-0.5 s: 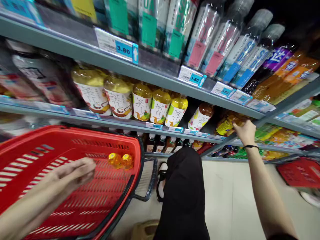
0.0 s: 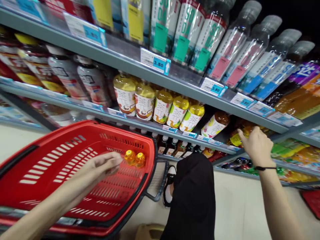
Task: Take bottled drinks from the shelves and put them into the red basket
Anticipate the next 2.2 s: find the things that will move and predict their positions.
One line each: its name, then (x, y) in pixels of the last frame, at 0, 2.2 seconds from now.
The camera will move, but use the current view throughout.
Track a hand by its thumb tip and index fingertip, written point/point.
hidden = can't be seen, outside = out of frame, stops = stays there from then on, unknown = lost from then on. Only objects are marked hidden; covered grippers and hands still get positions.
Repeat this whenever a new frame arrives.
red shopping basket: (85, 177) (114, 183)
left hand: (121, 157)/(119, 163) (157, 210)/(149, 193)
right hand: (237, 130)/(250, 130) (154, 136)/(163, 121)

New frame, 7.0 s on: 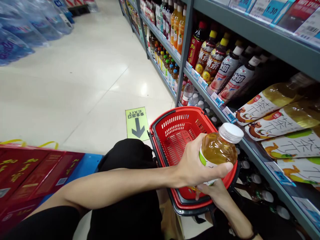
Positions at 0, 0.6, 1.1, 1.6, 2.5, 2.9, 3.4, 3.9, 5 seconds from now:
tea bottle with white and green label: (216, 157) (218, 159) (216, 158) (202, 153) (202, 151) (204, 168) stops
left hand: (232, 169)/(216, 146) (232, 177)/(217, 148) (230, 173)/(216, 148) (192, 118)/(209, 130) (199, 118)/(211, 132) (205, 125)/(223, 136) (202, 126)/(223, 140) (204, 125)/(220, 135) (203, 129)/(221, 137)
right hand: (195, 184)/(195, 170) (193, 187)/(194, 186) (194, 184)/(192, 175) (217, 176)/(201, 167) (204, 182)/(207, 163) (211, 185)/(194, 178) (212, 189)/(197, 173) stops

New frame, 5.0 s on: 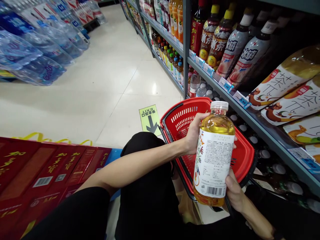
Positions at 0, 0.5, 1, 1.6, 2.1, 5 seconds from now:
tea bottle with white and green label: (214, 157) (214, 156) (214, 156) (214, 156) (214, 157) (247, 189)
left hand: (209, 114)/(230, 122) (208, 114)/(232, 123) (210, 114)/(234, 127) (210, 114)/(234, 126) (208, 115)/(231, 121) (259, 208)/(259, 163)
right hand: (224, 176)/(208, 163) (224, 175)/(208, 168) (223, 177)/(206, 172) (222, 177)/(205, 171) (222, 177)/(204, 169) unknown

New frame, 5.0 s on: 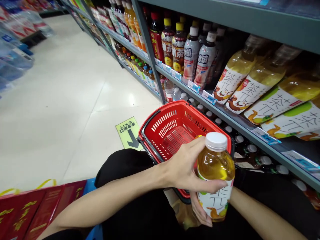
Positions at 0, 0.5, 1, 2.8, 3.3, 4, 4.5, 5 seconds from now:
tea bottle with white and green label: (215, 179) (213, 177) (186, 138) (193, 135) (193, 135) (193, 135) (193, 135) hidden
tea bottle with white and green label: hidden hidden hidden outside outside outside outside (285, 142)
left hand: (228, 192)/(223, 152) (227, 192)/(222, 153) (193, 133)/(186, 123) (194, 142)/(193, 139) (175, 158)/(179, 156) (186, 158)/(187, 155) (192, 158)/(191, 155) (226, 153)/(228, 145)

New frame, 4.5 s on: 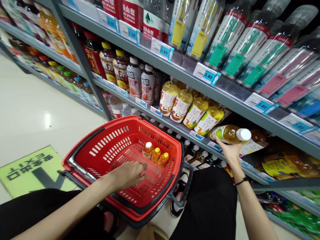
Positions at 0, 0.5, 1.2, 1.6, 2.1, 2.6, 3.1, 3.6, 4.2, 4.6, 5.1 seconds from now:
tea bottle with white and green label: (229, 134) (198, 138) (139, 145) (144, 145) (142, 154) (145, 155) (148, 155) (134, 155) (140, 154) (138, 152) (138, 156)
left hand: (143, 174)/(144, 172) (164, 155)/(168, 149) (142, 125)/(146, 133) (138, 125)/(152, 131) (143, 148)/(145, 133) (149, 159)/(145, 139) (150, 159)/(146, 139) (132, 130)/(140, 137) (128, 135)/(139, 144) (129, 129)/(141, 134) (135, 131)/(138, 137)

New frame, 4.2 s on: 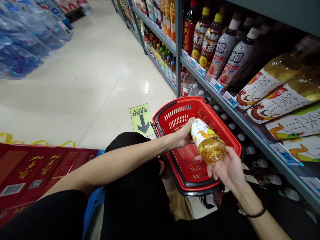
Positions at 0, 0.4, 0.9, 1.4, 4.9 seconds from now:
left hand: (197, 114)/(202, 127) (207, 110)/(212, 119) (211, 115)/(209, 121) (213, 142)/(205, 126) (238, 133)/(233, 127)
right hand: (220, 146)/(202, 146) (215, 145)/(205, 142) (211, 146)/(200, 142) (205, 147)/(201, 144) unknown

